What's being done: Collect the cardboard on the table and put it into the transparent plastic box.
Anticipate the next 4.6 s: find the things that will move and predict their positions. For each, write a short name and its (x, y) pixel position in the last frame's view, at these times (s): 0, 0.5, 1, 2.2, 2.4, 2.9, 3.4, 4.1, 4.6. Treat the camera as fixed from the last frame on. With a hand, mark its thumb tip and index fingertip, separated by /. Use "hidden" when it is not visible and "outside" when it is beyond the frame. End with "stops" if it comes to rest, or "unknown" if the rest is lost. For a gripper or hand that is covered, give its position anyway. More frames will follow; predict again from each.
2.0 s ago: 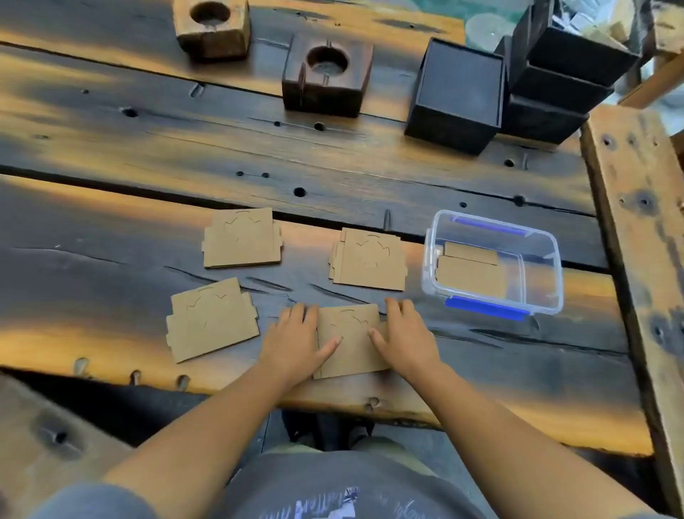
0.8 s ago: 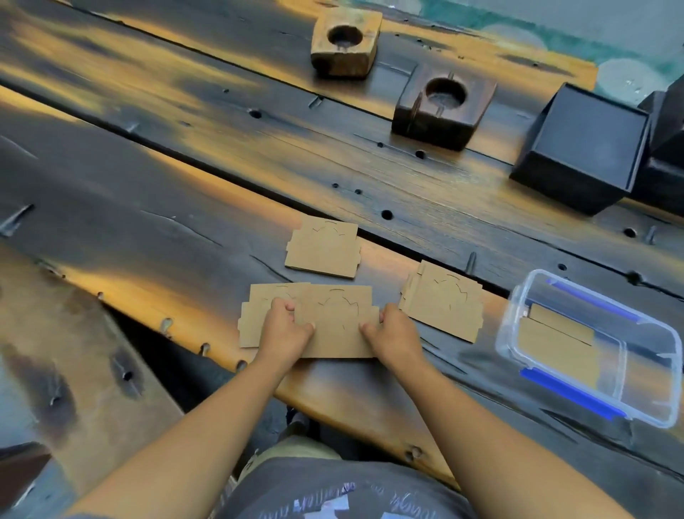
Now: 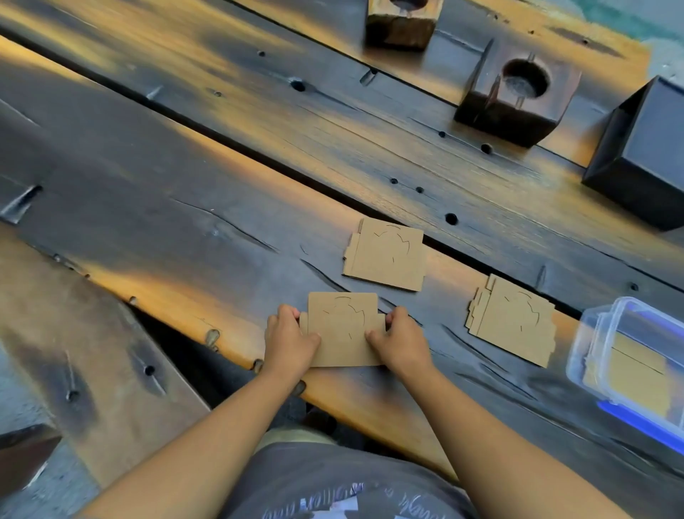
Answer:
die-cut cardboard stack: (343, 329) (349, 318) (390, 256) (430, 271) (473, 288) (520, 316) (515, 320) (564, 308) (663, 352)
left hand: (314, 335)/(300, 320) (321, 322)/(309, 313) (365, 253)/(353, 241) (414, 274)/(401, 265) (456, 287)/(443, 272) (506, 315)/(495, 299) (512, 319)/(486, 299) (566, 308)/(534, 290) (671, 350)/(659, 335)
right hand: (369, 329)/(385, 324) (378, 320)/(392, 316) (416, 261)/(433, 258) (460, 278)/(470, 275) (504, 303)/(508, 302) (551, 333)/(557, 331) (543, 332)/(557, 332) (599, 330)/(599, 324) outside

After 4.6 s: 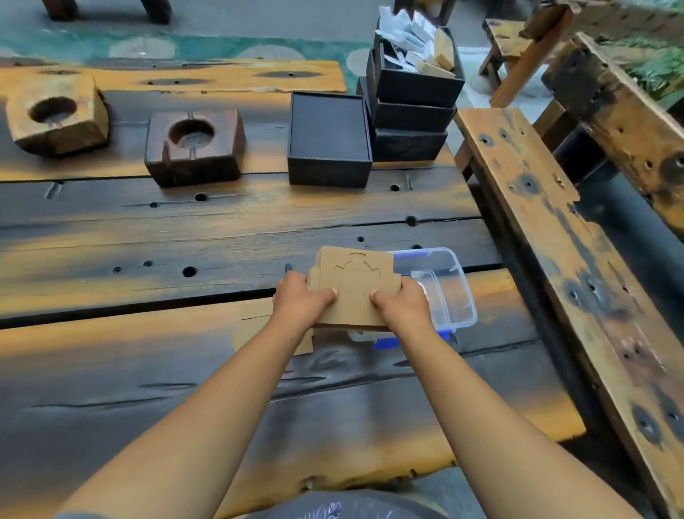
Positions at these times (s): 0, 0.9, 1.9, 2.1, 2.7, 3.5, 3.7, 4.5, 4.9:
die-cut cardboard stack: (354, 287) (397, 297) (396, 301) (387, 298) (396, 300) (396, 300) (396, 300) hidden hidden
plain cardboard sheet: (256, 324) (256, 324) (256, 324) (256, 324) (271, 327) (273, 320) (274, 313) (406, 295) (422, 295)
left hand: (338, 287)/(317, 284) (388, 298)/(368, 297) (384, 300)/(363, 293) (363, 292)/(353, 282) (249, 319)/(232, 312) (249, 323)/(234, 316) (247, 311)/(233, 299) (371, 295)/(360, 284) (387, 304)/(370, 300)
right hand: (375, 292)/(382, 285) (422, 292)/(427, 287) (415, 299)/(428, 283) (407, 294)/(422, 269) (280, 320)/(297, 304) (297, 312)/(311, 303) (300, 310)/(314, 299) (424, 292)/(427, 279) (430, 299)/(429, 286)

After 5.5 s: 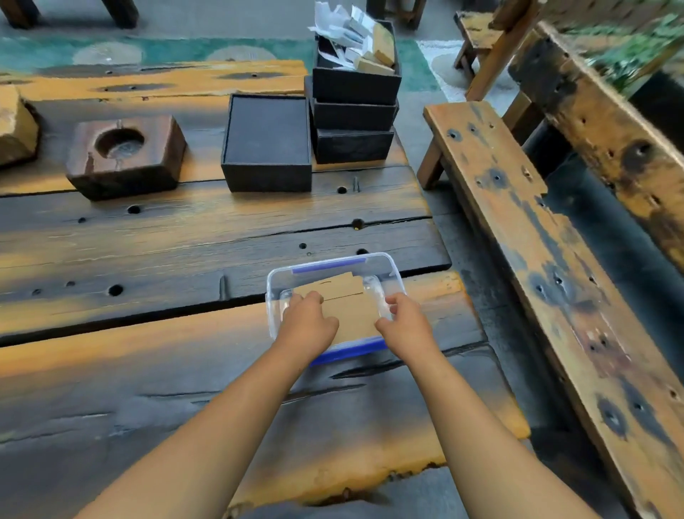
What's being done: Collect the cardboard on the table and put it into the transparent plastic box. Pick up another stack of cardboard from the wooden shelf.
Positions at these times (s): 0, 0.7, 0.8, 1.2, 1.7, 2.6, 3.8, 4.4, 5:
plain cardboard sheet: (344, 310) (351, 337) stops
left hand: (327, 318)/(320, 300) outside outside outside unknown
right hand: (378, 322)/(385, 300) outside outside unknown

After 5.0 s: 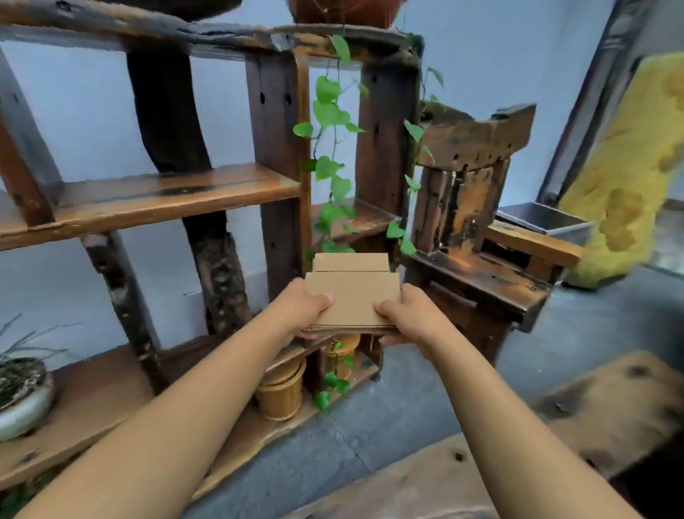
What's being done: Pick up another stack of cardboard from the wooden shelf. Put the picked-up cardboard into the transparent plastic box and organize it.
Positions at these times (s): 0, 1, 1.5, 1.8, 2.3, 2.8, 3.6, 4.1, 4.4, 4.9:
plain cardboard stack: (352, 292) outside hidden hidden hidden hidden hidden hidden hidden hidden
left hand: (333, 294)/(323, 291) outside unknown
right hand: (377, 304)/(383, 297) outside unknown

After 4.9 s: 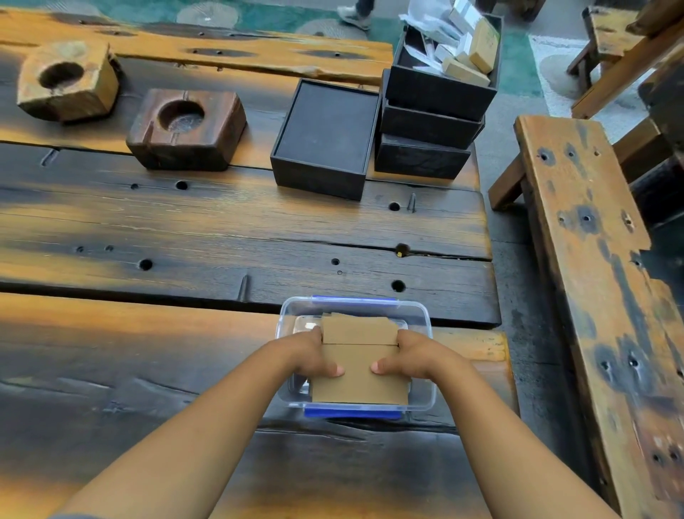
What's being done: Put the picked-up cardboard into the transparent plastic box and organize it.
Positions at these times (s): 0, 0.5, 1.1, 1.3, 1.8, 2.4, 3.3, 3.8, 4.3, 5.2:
plain cardboard stack: (359, 360) (356, 360) (356, 361) (356, 362) (354, 362) (354, 364) (350, 365) (355, 373) (353, 366) (348, 346)
left hand: (346, 370)/(327, 339) (351, 370)/(323, 336) (351, 366)/(322, 339) (350, 366)/(322, 339) (349, 366)/(323, 345) (352, 364)/(326, 349) (337, 377)/(312, 349) (338, 376)/(320, 355) (333, 345)/(326, 348) (327, 329)/(315, 337)
right hand: (368, 367)/(387, 347) (359, 375)/(400, 313) (363, 373)/(378, 336) (360, 373)/(380, 341) (355, 372)/(388, 331) (355, 368)/(391, 318) (361, 381)/(409, 330) (369, 378)/(402, 334) (367, 368)/(379, 353) (358, 357)/(377, 336)

